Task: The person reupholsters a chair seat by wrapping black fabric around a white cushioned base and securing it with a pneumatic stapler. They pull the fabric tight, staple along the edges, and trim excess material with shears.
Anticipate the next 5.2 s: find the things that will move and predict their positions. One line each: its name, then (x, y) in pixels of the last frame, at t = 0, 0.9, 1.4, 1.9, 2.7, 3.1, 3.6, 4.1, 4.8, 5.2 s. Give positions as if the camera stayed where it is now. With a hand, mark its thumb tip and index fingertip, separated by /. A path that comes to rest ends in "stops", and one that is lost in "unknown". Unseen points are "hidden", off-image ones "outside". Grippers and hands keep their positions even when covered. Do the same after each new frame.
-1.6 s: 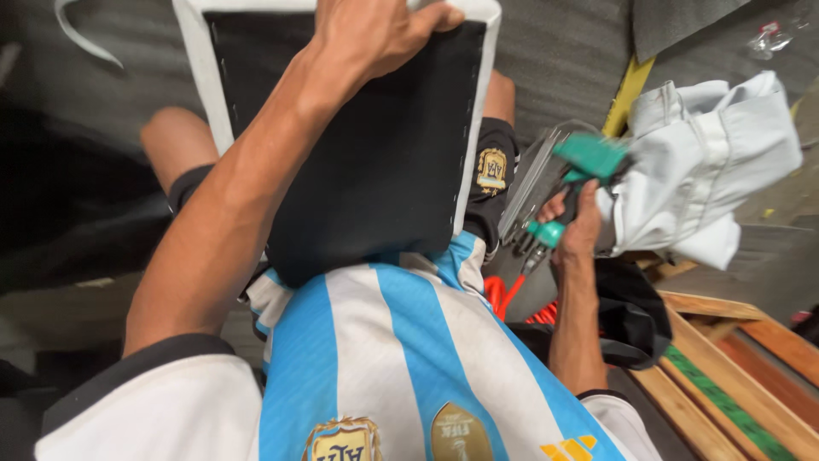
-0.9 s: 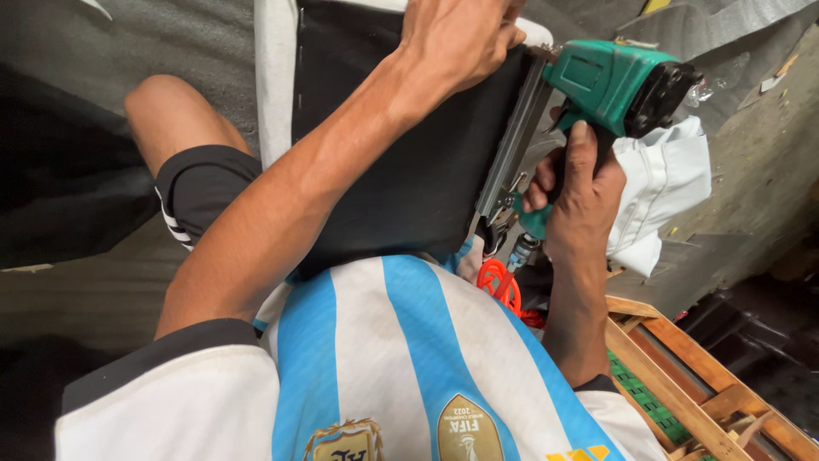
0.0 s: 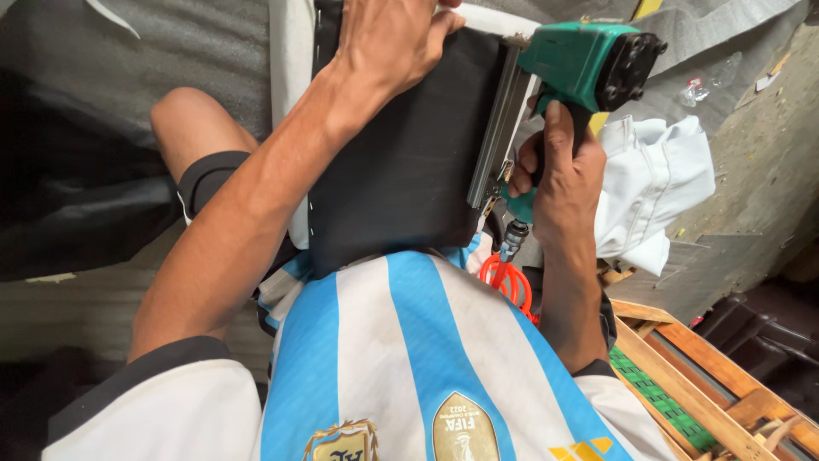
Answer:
white cushioned seat with black fabric: hidden hidden (383, 134) (402, 133) (436, 131) (419, 125) (500, 46) (432, 83) (433, 149) (433, 157)
green pneumatic stapler: (561, 96) (517, 92) (467, 77) (442, 59) (575, 204) (530, 210) stops
black-handled shears: hidden hidden hidden hidden (531, 233) (531, 233) (531, 233) (531, 233) (506, 221) (540, 231)
orange coiled air hose: (508, 284) (488, 296) (457, 300) (445, 303) (519, 309) (630, 362) stops
right hand: (562, 105)/(532, 112) (534, 106)/(502, 103) (486, 93)/(455, 90) (474, 81)/(438, 78) (570, 193)/(566, 200) (464, 233)/(460, 221) outside (498, 178)/(485, 147) (471, 231)/(493, 234) (519, 257)/(509, 246)

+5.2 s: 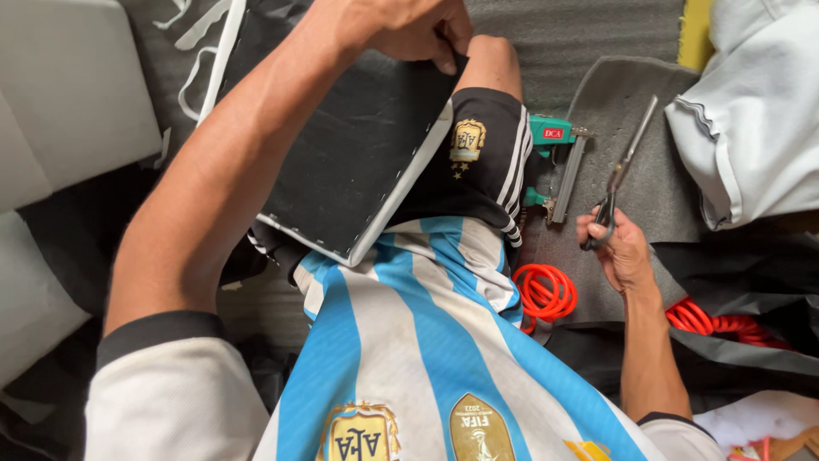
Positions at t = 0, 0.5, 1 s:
black-handled shears: (617, 182) (482, 133) (461, 126)
right hand: (597, 227)/(596, 216) (491, 203)/(520, 164) (465, 173)/(506, 155)

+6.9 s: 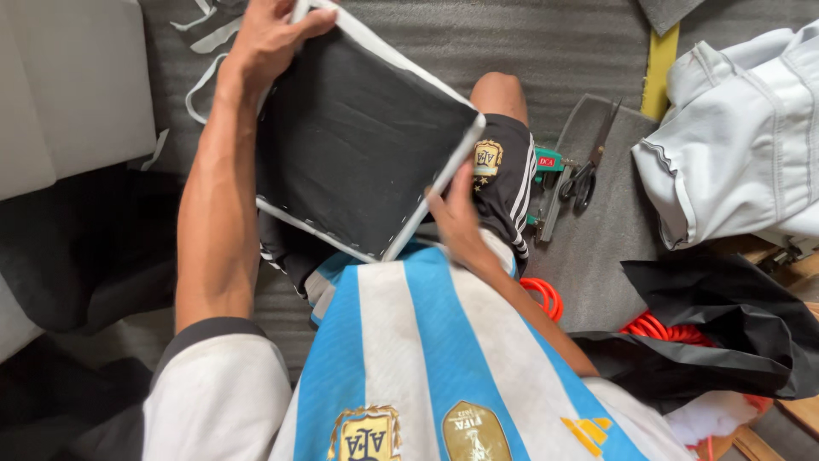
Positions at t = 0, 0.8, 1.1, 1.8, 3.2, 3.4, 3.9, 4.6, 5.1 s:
white cushioned seat with black fabric: (358, 138) (367, 96) (355, 103) (350, 101) (350, 103) (351, 99) (361, 105) (365, 99) (364, 96)
left hand: (329, 17)/(324, 13) (330, 67)/(318, 26) (395, 46)/outside (407, 22)/(396, 17) (380, 10)/(373, 11) (366, 36)/(357, 7) (324, 34)/(323, 23) (301, 26)/(296, 22) (292, 27)/(281, 16)
right hand: (452, 165)/(466, 149) (438, 51)/(449, 8) (417, 15)/outside (425, 17)/(423, 1) (405, 22)/outside (398, 17)/(399, 7) (397, 25)/(404, 17) (385, 24)/(399, 21) (391, 20)/(402, 19)

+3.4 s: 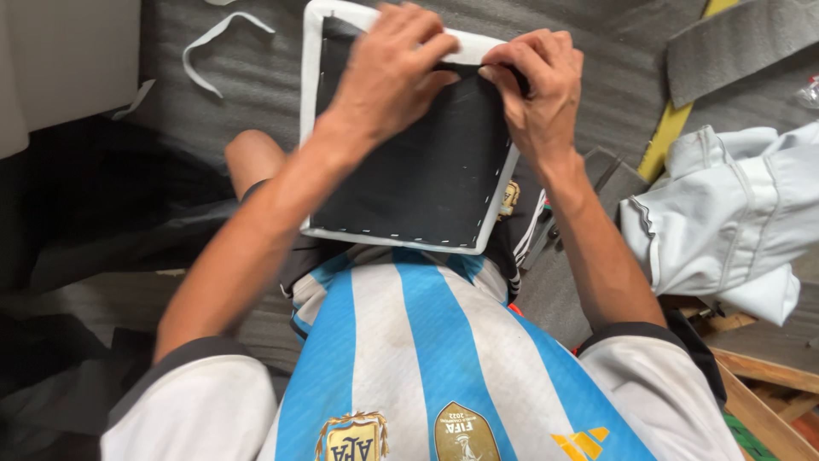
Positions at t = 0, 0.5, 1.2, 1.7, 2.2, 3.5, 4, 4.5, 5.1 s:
white cushioned seat with black fabric: (412, 141) (417, 145) (425, 143) (426, 141) (425, 139) hidden hidden hidden (427, 117)
green pneumatic stapler: (545, 211) (545, 211) (545, 211) (545, 211) (545, 211) (545, 211) (578, 201) (656, 110) (535, 32)
orange coiled air hose: (516, 310) (516, 310) (516, 310) (516, 310) (516, 310) (516, 310) (516, 310) (563, 312) (535, 285)
left hand: (445, 80)/(447, 51) (394, 60)/(395, 48) (374, 50)/(368, 44) (367, 53)/(358, 38) (367, 32)/(363, 9) unknown
right hand: (483, 69)/(489, 61) (477, 74)/(488, 69) (466, 70)/(481, 71) (471, 66)/(485, 70) (481, 49)/(509, 43) (598, 192)/(607, 185) (564, 217)/(559, 223) (662, 136)/(629, 133) (517, 43)/(525, 71)

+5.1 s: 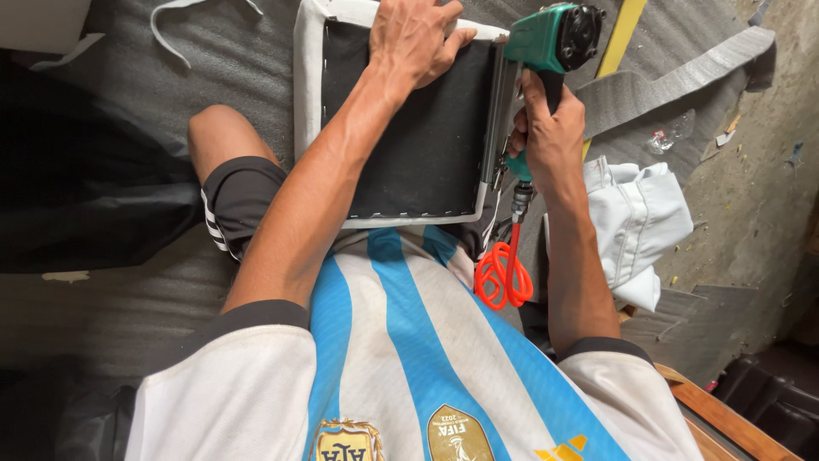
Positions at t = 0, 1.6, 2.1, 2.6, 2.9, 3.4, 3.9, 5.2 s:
white cushioned seat with black fabric: (407, 122) (384, 118) (381, 120) (372, 127) (369, 127) (365, 122) (361, 117) (410, 110)
green pneumatic stapler: (540, 67) (476, 56) (453, 64) (429, 74) (417, 72) (380, 62) (370, 56) (512, 251)
orange coiled air hose: (502, 275) (462, 278) (444, 283) (423, 286) (410, 288) (385, 286) (368, 286) (552, 364)
left hand: (473, 30)/(450, 19) (400, 23)/(385, 13) (367, 4)/(367, 7) (366, 17)/(355, 21) (357, 13)/(352, 13) unknown
right hand: (529, 71)/(521, 95) (468, 60)/(464, 93) (448, 73)/(446, 103) (431, 82)/(429, 109) (414, 75)/(418, 104) (375, 70)/(379, 93) (366, 60)/(365, 80) (504, 254)/(508, 255)

